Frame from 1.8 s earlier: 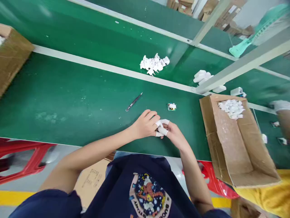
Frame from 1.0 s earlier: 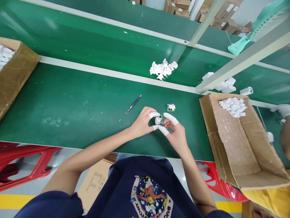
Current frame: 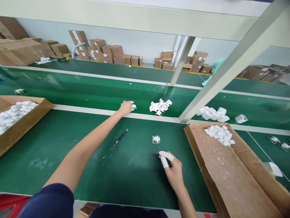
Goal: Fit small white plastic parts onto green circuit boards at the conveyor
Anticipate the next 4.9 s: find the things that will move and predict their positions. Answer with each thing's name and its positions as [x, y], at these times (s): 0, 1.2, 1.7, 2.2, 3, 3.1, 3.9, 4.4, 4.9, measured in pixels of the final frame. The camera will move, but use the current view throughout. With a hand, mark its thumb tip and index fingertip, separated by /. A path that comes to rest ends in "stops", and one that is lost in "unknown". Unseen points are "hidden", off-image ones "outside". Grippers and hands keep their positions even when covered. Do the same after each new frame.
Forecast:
green circuit board with white cap: [133, 107] [168, 125] stops
small green circuit board: [156, 139] [139, 190] [132, 209] [136, 203] [142, 196] [144, 195] [147, 188] stops
small white plastic part: hidden hidden hidden hidden [159, 176] [160, 178] [147, 189] stops
left hand: [134, 108]/[134, 103] [142, 192]/[140, 178] [130, 216]/[141, 198] [142, 183]/[145, 176] [143, 199]/[145, 185] [145, 197]/[145, 184] [145, 192]/[146, 182] [147, 193]/[146, 181] [145, 193]/[148, 184]
right hand: [162, 157]/[159, 154] [228, 144]/[230, 148] unknown

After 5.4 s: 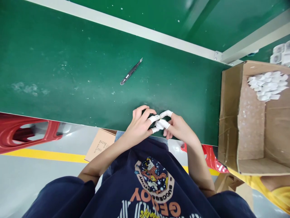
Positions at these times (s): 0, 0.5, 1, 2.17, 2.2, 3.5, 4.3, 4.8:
right hand: [160, 124]/[159, 120] [161, 125]/[160, 121] [159, 127]/[161, 126] [164, 131]/[162, 131] [164, 130]/[162, 129] [158, 133]/[160, 138] [160, 130]/[162, 127] [159, 126]/[161, 115]

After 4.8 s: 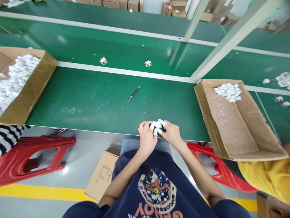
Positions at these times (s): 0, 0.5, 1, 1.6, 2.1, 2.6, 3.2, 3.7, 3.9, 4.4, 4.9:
small green circuit board: [158, 125] [160, 124] [160, 109] [154, 110] [154, 109] [154, 109] [156, 103] [156, 106] [153, 105] [137, 70] [133, 58]
small white plastic part: [158, 125] [160, 124] [161, 108] [155, 110] [155, 108] [154, 107] [155, 101] [155, 104] [154, 103] [136, 69] [133, 56]
left hand: [153, 131]/[156, 125] [153, 134]/[156, 126] [158, 125]/[158, 117] [157, 123]/[158, 118] [156, 119]/[159, 120] [156, 120]/[158, 118] [160, 118]/[157, 116] [164, 124]/[159, 117] [162, 123]/[159, 117] [147, 116]/[146, 107] [146, 118]/[147, 110]
right hand: [158, 128]/[158, 120] [158, 128]/[159, 121] [158, 124]/[160, 116] [158, 129]/[158, 114] [156, 130]/[159, 113] [156, 130]/[159, 114] [159, 119]/[159, 112] [160, 120]/[158, 111] [162, 120]/[157, 109] [155, 101]/[148, 95] [144, 68]/[145, 63]

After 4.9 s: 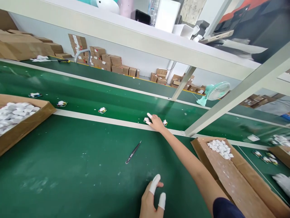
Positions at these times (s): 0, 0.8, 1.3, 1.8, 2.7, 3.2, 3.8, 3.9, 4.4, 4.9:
small green circuit board: [147, 121] [206, 146] stops
small white plastic part: [147, 119] [206, 146] stops
small green circuit board: [165, 123] [165, 123] [165, 133] [175, 188] [179, 184] [182, 184] [184, 181] [184, 181] [185, 189] [180, 196]
small white plastic part: hidden hidden hidden hidden hidden hidden hidden hidden [205, 186] [188, 198]
left hand: [158, 192]/[158, 177] [160, 189]/[160, 180] [160, 191]/[162, 183] [167, 200]/[166, 178] [165, 190]/[164, 179] [166, 186]/[162, 176] [166, 184]/[164, 175] [166, 184]/[164, 176] [170, 193]/[168, 181] [173, 201]/[172, 188]
right hand: [150, 122]/[150, 117] [171, 134]/[169, 128] [164, 135]/[163, 134] [185, 203]/[179, 182] [167, 185]/[171, 189] [244, 159]/[242, 157] [233, 156]/[238, 155] [234, 156]/[239, 156] [212, 190]/[203, 180] [190, 202]/[185, 194]

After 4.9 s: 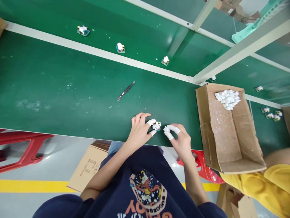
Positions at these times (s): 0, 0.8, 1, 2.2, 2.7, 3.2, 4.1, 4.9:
small white plastic part: [166, 129] [156, 127] stops
right hand: [167, 132]/[165, 127] [155, 128]/[156, 125] [155, 129]/[157, 125] [156, 130]/[156, 125] [157, 129]/[156, 124] [157, 129]/[157, 126] [155, 131]/[157, 128] [159, 126]/[156, 125]

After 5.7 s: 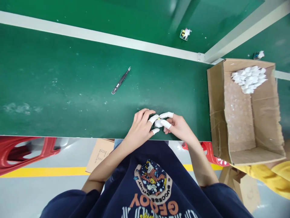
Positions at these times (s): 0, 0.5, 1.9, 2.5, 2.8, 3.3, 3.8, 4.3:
right hand: [160, 122]/[159, 119] [158, 122]/[161, 120] [161, 135]/[164, 138] [157, 124]/[161, 116] [159, 127]/[160, 117] [161, 128]/[160, 121] [161, 122]/[159, 114] [159, 124]/[158, 114]

